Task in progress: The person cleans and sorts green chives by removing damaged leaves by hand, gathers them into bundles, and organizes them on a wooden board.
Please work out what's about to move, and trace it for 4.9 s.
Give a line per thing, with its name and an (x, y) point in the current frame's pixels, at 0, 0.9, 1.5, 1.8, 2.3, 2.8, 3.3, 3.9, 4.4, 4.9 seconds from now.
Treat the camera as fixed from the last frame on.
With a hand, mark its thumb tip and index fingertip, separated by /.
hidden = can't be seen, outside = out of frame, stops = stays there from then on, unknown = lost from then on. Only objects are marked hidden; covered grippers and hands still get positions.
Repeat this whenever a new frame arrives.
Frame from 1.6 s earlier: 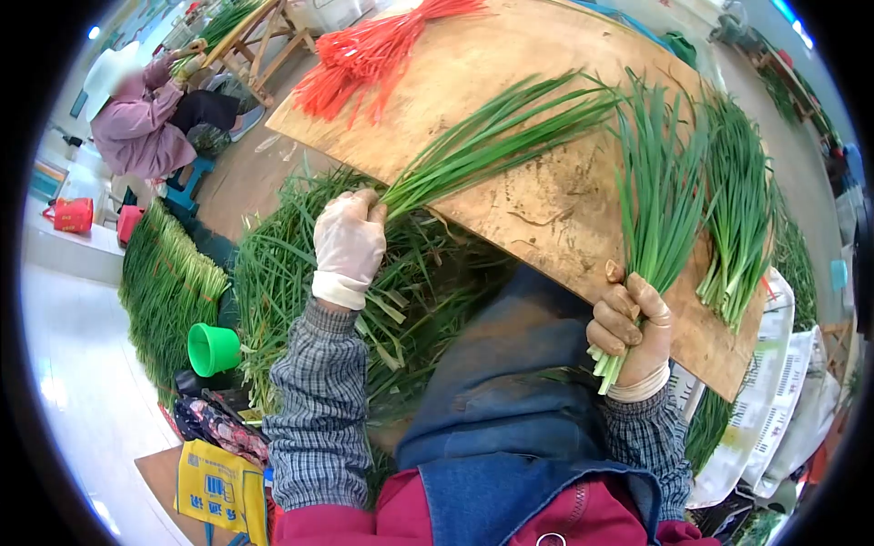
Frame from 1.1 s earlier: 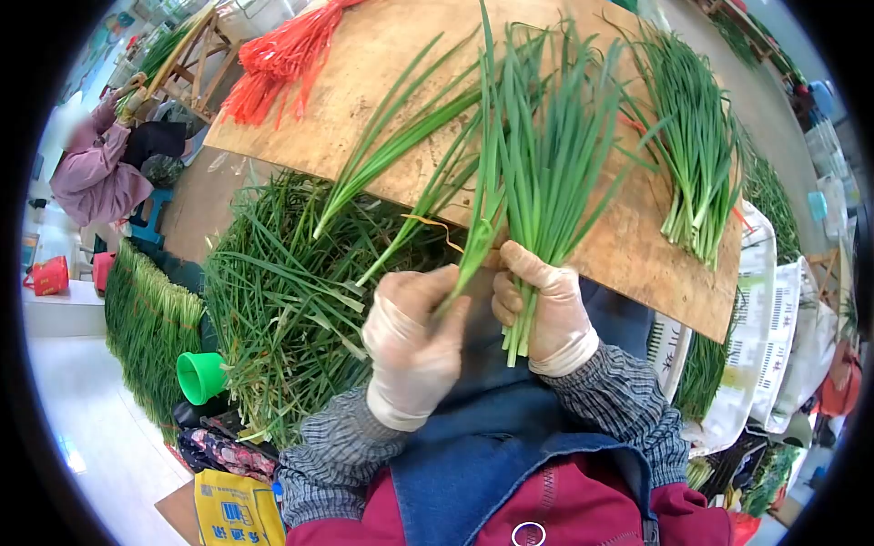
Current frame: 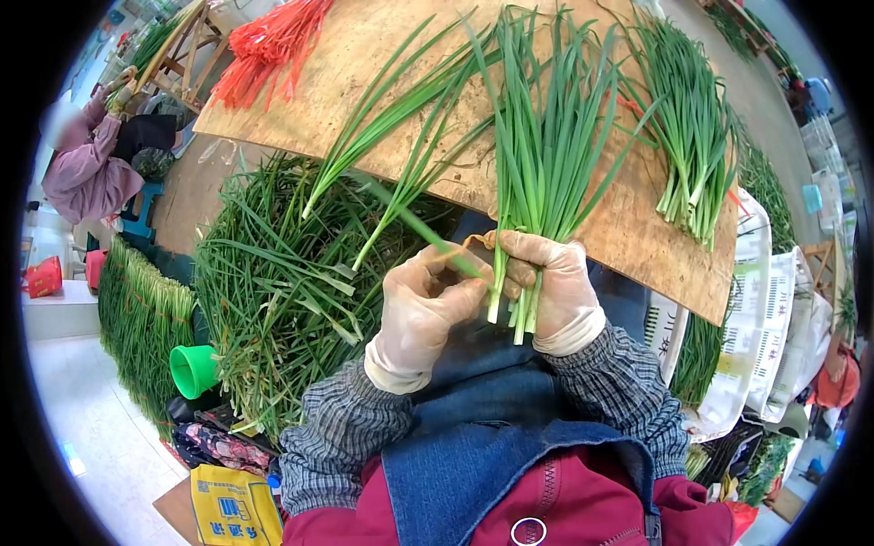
bunch of cleaned chives: (549, 184) (554, 171) (566, 175) (581, 179) (540, 166) (531, 178) (539, 173) (436, 172) (441, 215) outside
thick leafy chive stalk: (376, 126) (376, 126) (376, 126) (376, 126) (376, 126) (485, 166) (505, 175) hidden hidden hidden
left hand: (483, 282)/(484, 274) (434, 247)/(421, 197) (250, 177)/(244, 165) (355, 248)/(357, 237) (356, 223)/(350, 216) (460, 263)/(464, 268) (293, 314)/(313, 323) (426, 274)/(423, 221) (464, 295)/(470, 271) (575, 178)/(496, 12)
right hand: (507, 233)/(494, 237) (535, 222)/(515, 222) (552, 227)/(524, 217) (590, 211)/(554, 207) (521, 234)/(500, 218) (488, 234)/(479, 231) (506, 231)/(492, 224) (401, 322)/(393, 301) (448, 316)/(439, 304) outside

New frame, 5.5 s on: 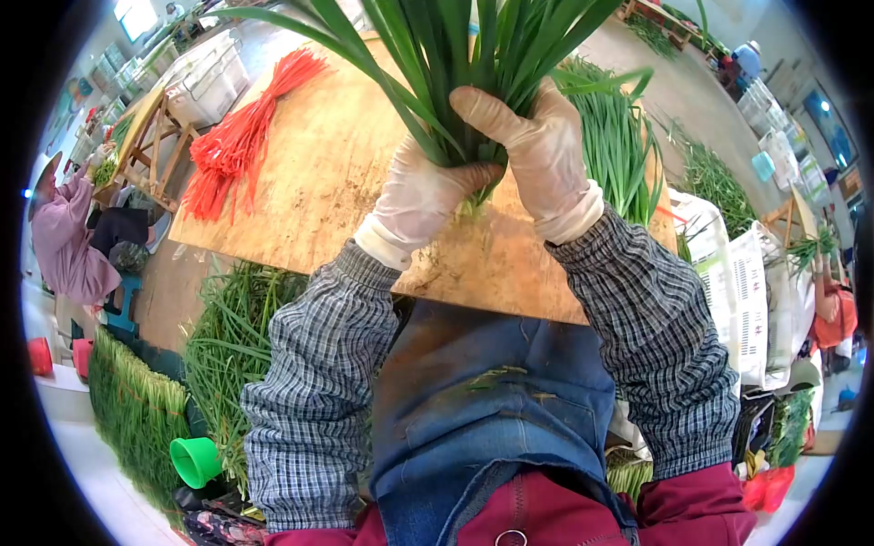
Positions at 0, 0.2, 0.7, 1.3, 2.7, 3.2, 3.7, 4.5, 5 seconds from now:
bunch of cleaned chives: (471, 89) (482, 69) (482, 72) (501, 91) (539, 105) (539, 111) (547, 111) (681, 143) (652, 168)
left hand: (499, 171)/(477, 114) (499, 154)/(479, 104) (490, 157)/(455, 78) (463, 181)/(454, 138) (528, 224)/(513, 224) (525, 218)/(508, 208) (530, 254)/(511, 242) (643, 190)/(623, 185) (646, 216)/(628, 218)
right hand: (455, 97)/(470, 67) (454, 77)/(464, 54) (442, 74)/(460, 51) (477, 69)/(487, 74) (541, 46)/(554, 47) (534, 63)/(537, 65) (537, 39)/(539, 36) (658, 45)/(657, 52) (620, 117)/(630, 117)

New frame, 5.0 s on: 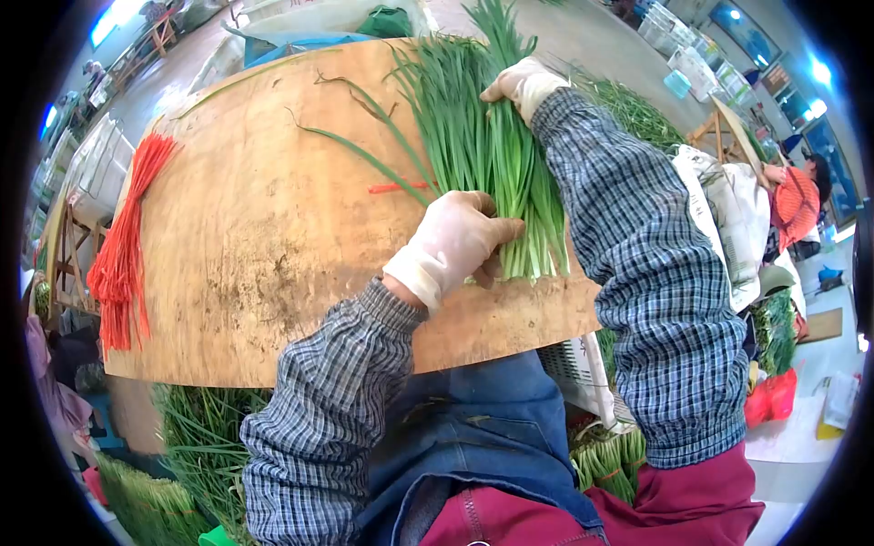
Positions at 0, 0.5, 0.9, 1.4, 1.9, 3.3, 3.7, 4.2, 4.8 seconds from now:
bunch of cleaned chives: (519, 157) (483, 164) (481, 160) (493, 162) (473, 165) stops
left hand: (521, 225)/(504, 228) (426, 202)/(418, 212) (452, 177)/(423, 206) (454, 184)/(435, 186) (425, 198)/(410, 194) (396, 180)/(395, 187) (390, 211)/(395, 206) (536, 382)/(550, 375) (564, 385)/(574, 378)
right hand: (480, 93)/(496, 87) (465, 103)/(481, 100) (469, 74)/(482, 89) (485, 103)/(519, 94) (496, 138)/(517, 110) (467, 139)/(478, 111) (486, 119)/(498, 106) (716, 237)/(704, 231) (635, 264)/(628, 261)

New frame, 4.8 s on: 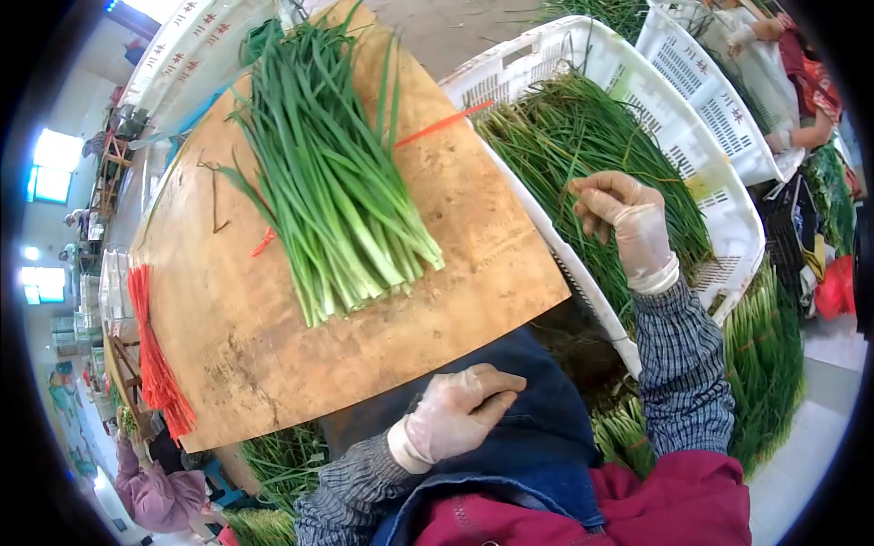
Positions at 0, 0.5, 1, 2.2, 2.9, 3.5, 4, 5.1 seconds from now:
bunch of untrimmed chives: hidden hidden hidden (645, 172) (650, 184) (653, 174) (757, 233) (233, 416)
left hand: (509, 397)/(524, 385) (505, 371)/(522, 357) (501, 367)/(519, 351) (506, 352)/(528, 333) (512, 349)/(528, 335) (504, 353)/(520, 339) (509, 400)/(521, 386) (283, 536)/(270, 515)
right hand: (593, 191)/(582, 187) (646, 243)/(642, 241) (677, 220)/(690, 204) (687, 251)/(696, 228) (668, 256)/(688, 236) (700, 246)/(706, 243) (742, 396)/(743, 363) (268, 508)/(265, 504)

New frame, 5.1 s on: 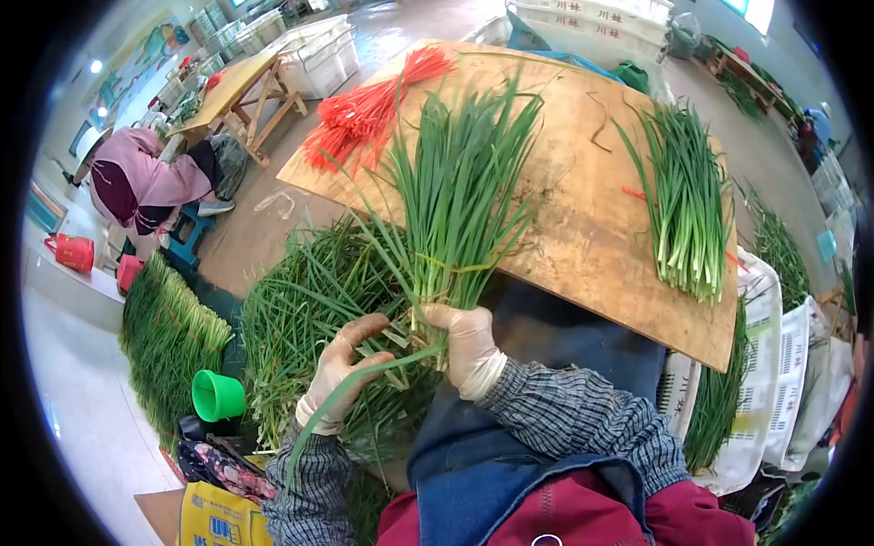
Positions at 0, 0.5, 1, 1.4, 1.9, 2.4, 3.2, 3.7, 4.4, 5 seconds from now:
bunch of untrimmed chives: (451, 218) (431, 267) (448, 260) (502, 20) (533, 31) (551, 22) (591, 55) (591, 89) (586, 85) (601, 103)
left hand: (386, 349)/(376, 315) (418, 269)/(431, 272) (441, 305)/(437, 266) (486, 18)/(485, 2) (523, 12)/outside outside (364, 193)/(370, 182) (394, 336)/(386, 310) (403, 259)/(407, 230) (512, 192)/(505, 180)
right hand: (422, 310)/(415, 303) (390, 385)/(379, 372) (437, 256)/(435, 241) outside outside outside outside outside outside outside

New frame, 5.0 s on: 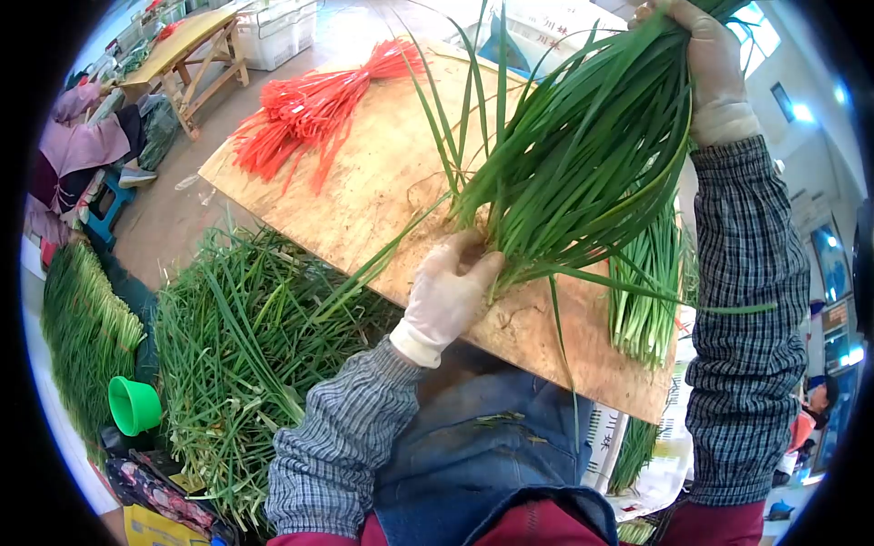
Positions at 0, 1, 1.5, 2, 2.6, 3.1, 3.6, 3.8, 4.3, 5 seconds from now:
bunch of untrimmed chives: (594, 157) (481, 206) (555, 278) (562, 291) (563, 298) (547, 292) (551, 297) (555, 294) (565, 301) (556, 307)
left hand: (490, 258)/(479, 236) (276, 406)/(267, 408) (306, 411)/(305, 403) (423, 323)/(396, 303) (421, 311)/(420, 304) (383, 353)/(393, 346) (202, 439)/(192, 433) (351, 411)/(359, 398) (460, 382)/(461, 361) (346, 410)/(346, 398)
right hand: outside/(648, 0) (700, 17)/(678, 19) (677, 170)/(668, 170) (684, 192)/(676, 188) (690, 198)/(684, 202) (668, 184)/(663, 184) (685, 186)/(675, 181) (686, 183)/(678, 177) (690, 196)/(683, 189) (696, 196)/(690, 194)

